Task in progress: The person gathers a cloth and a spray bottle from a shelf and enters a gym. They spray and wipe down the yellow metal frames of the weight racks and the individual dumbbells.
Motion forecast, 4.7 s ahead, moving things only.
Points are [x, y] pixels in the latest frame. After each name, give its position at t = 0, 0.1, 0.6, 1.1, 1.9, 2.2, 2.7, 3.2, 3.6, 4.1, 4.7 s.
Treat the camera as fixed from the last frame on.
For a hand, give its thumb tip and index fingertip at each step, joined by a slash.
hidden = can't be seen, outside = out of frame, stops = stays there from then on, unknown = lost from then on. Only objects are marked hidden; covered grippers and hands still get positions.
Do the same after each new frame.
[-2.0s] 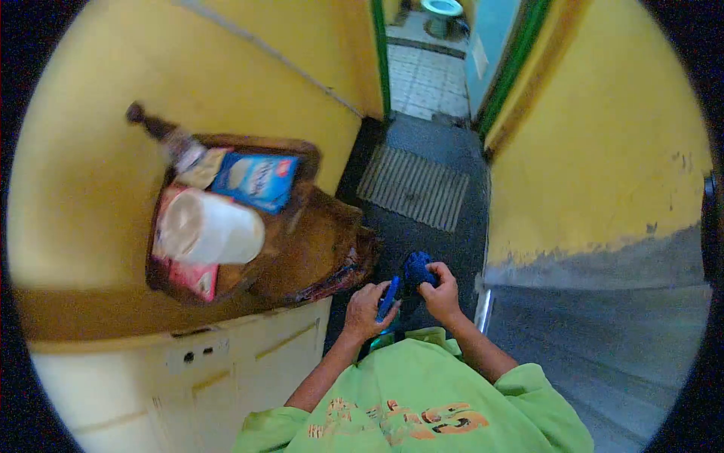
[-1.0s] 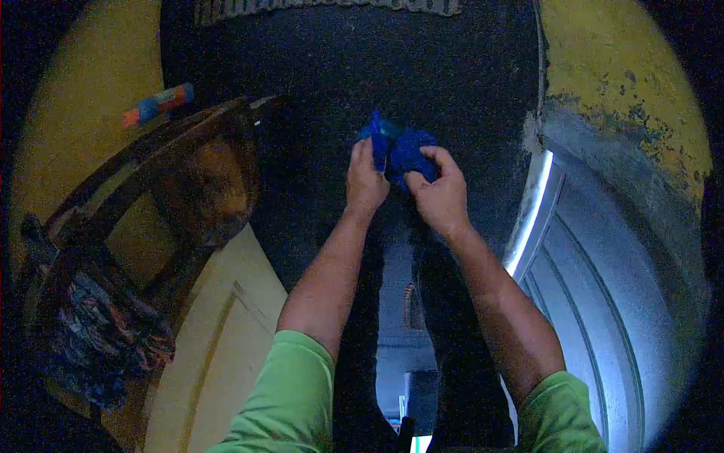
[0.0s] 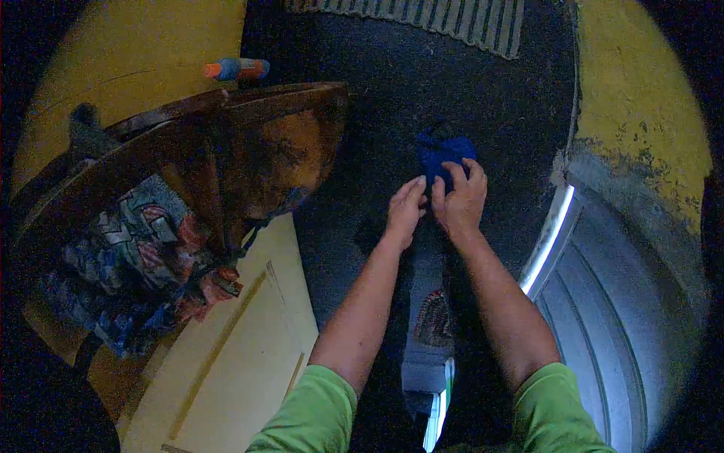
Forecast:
dark blue-grey woven mat: [107, 297] [107, 297] [132, 298] outside hidden hidden hidden hidden hidden hidden hidden
left hand: [423, 181]/[426, 180] [417, 191]/[420, 189] [235, 359]/[214, 331] outside/[203, 449] unknown
right hand: [441, 180]/[450, 164] [438, 180]/[446, 165] [120, 370]/[105, 317] outside unknown

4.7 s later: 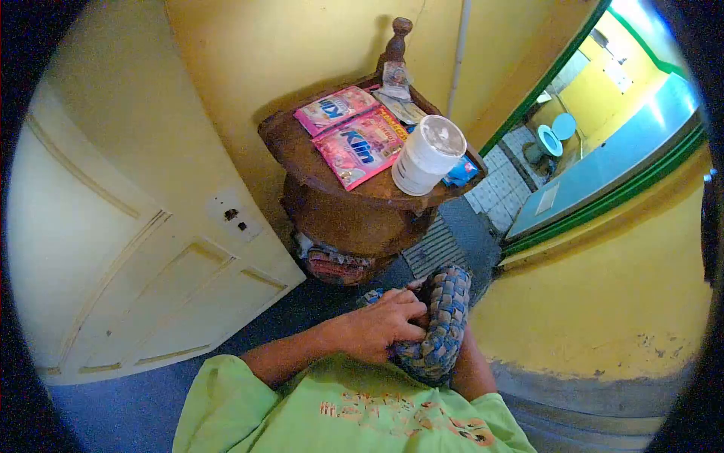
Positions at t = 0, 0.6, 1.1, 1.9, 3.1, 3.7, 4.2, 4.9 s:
dark blue-grey woven mat: [434, 323] [353, 261] [363, 294] [338, 219] [355, 227] [362, 218] stops
multicolored woven mat: [333, 249] [333, 249] [333, 249] [333, 249] [333, 249] [333, 249] [323, 229] [335, 252]
left hand: [393, 356]/[420, 339] [354, 244]/[365, 213] [355, 267]/[381, 243] [329, 235]/[320, 208] [366, 211]/[360, 193] [360, 287]/[364, 269] [327, 295]/[323, 290] [343, 258]/[347, 238]
right hand: [428, 285]/[408, 285] [404, 264]/[399, 259] [390, 284]/[375, 275] [370, 218]/[375, 207] [375, 238]/[380, 237] [380, 300]/[382, 298] [359, 243]/[368, 245] [358, 287]/[366, 277]

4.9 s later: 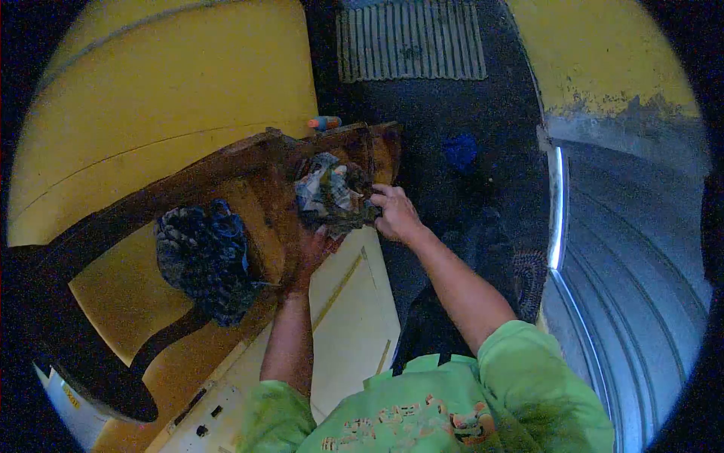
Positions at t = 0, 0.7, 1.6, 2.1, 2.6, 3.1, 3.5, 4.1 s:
multicolored woven mat: [334, 195] [401, 293] [231, 262] [254, 237] [230, 274] [203, 305] [190, 350] [190, 350]
left hand: [325, 224]/[299, 206] [365, 336]/[339, 282] [200, 292]/[193, 286] [210, 286]/[206, 280] [209, 277]/[199, 271] [203, 315]/[193, 310] [133, 447]/[116, 438] [134, 439]/[116, 420]
right hand: [378, 222]/[370, 201] [450, 296]/[450, 268] [213, 185]/[212, 166] [258, 122]/[257, 135] [223, 238]/[214, 212] unknown

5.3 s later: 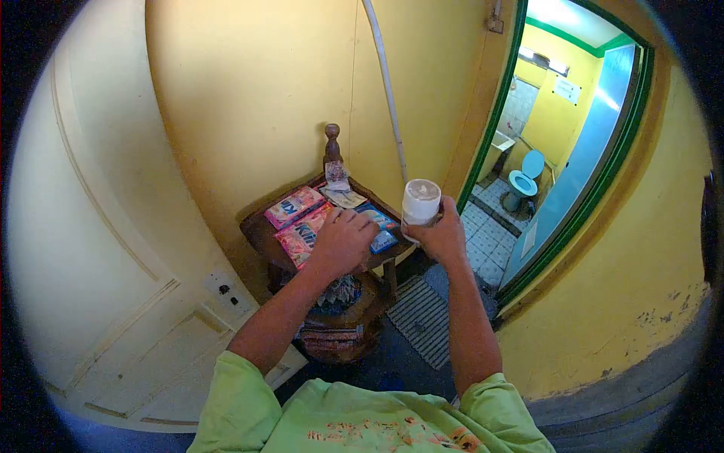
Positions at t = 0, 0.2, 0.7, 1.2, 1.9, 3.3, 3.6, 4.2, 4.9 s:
red striped folded mat: [333, 339] [333, 339] [333, 339] [333, 339] [333, 339] [330, 322] [325, 317] [342, 323] [342, 333]
white plastic jar: [420, 208] [407, 213] [378, 197] [377, 195] [372, 211] stops
pink Klin detergent packet: [305, 238] [314, 235] [283, 242] [283, 242] [299, 239] hidden hidden hidden hidden
blue Proclin sachet: [379, 229] [375, 237] [362, 234] [356, 234] [344, 234] hidden hidden hidden hidden
left hand: [367, 243]/[371, 234] [343, 228]/[349, 219] [333, 235]/[342, 224] [347, 263]/[349, 243] [296, 275]/[300, 251] [296, 340]/[286, 325] [294, 325]/[281, 319] [336, 352]/[333, 342] [385, 385]/[380, 387]
right hand: [405, 230]/[435, 204] [396, 237]/[422, 206] [371, 218]/[389, 189] [372, 223]/[391, 191] [358, 241]/[367, 231] [352, 344]/[364, 349] [347, 343]/[356, 347] [364, 382]/[368, 381] [392, 388]/[403, 380]

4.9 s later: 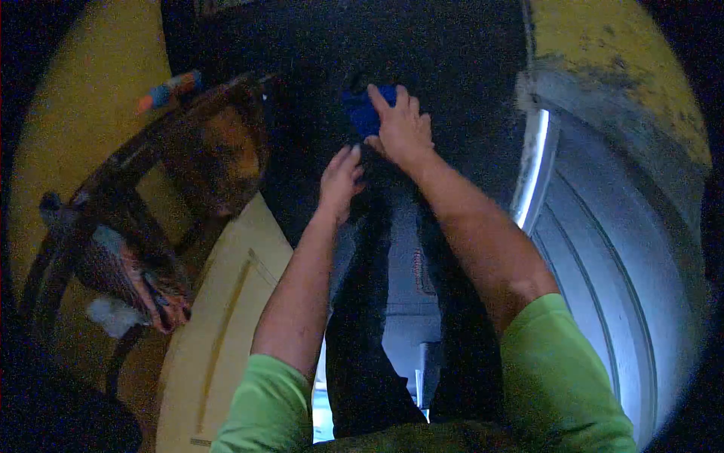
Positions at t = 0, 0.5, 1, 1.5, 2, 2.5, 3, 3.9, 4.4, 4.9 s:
teal spray bottle with blue trigger: [355, 97] [375, 120] [308, 399] hidden outside outside outside outside [381, 446] outside
blue cloth: [371, 111] [390, 118] outside hidden outside outside outside outside outside outside
left hand: [356, 151]/[354, 151] [385, 160]/[367, 138] [384, 398]/[318, 353] outside outside outside outside outside [379, 448]/[380, 447] outside
right hand: [379, 133]/[381, 91] [394, 137]/[404, 113] outside unknown

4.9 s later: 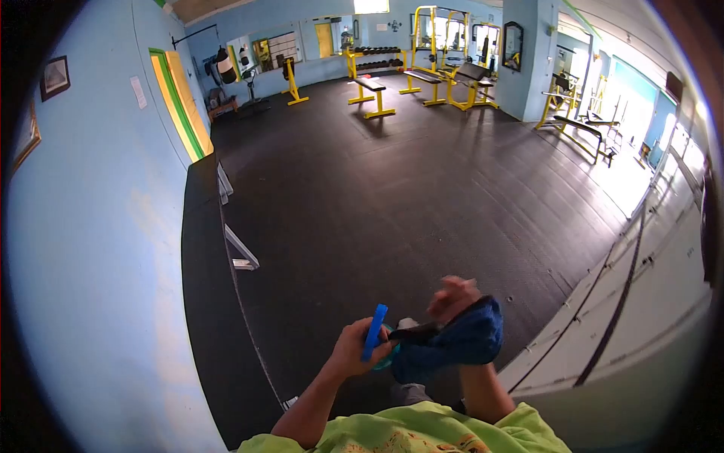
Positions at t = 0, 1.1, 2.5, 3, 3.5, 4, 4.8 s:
teal spray bottle with blue trigger: [379, 342] [320, 148] [293, 103] [284, 99] [282, 96] [284, 87] [295, 76]
blue cloth: [455, 340] [367, 160] [309, 94] [305, 94] [308, 94] [302, 81] [304, 62]
left hand: [393, 347]/[385, 340] [325, 144]/[318, 143] [297, 102]/[295, 100] [287, 99]/[284, 97] [284, 94]/[282, 94] [287, 86]/[285, 85] [297, 75]/[296, 75]
right hand: [453, 307]/[443, 301] [356, 159]/[353, 158] [303, 94]/[303, 97] [300, 96]/[301, 97] [302, 96]/[301, 96] [300, 79]/[301, 81] [304, 59]/[303, 62]

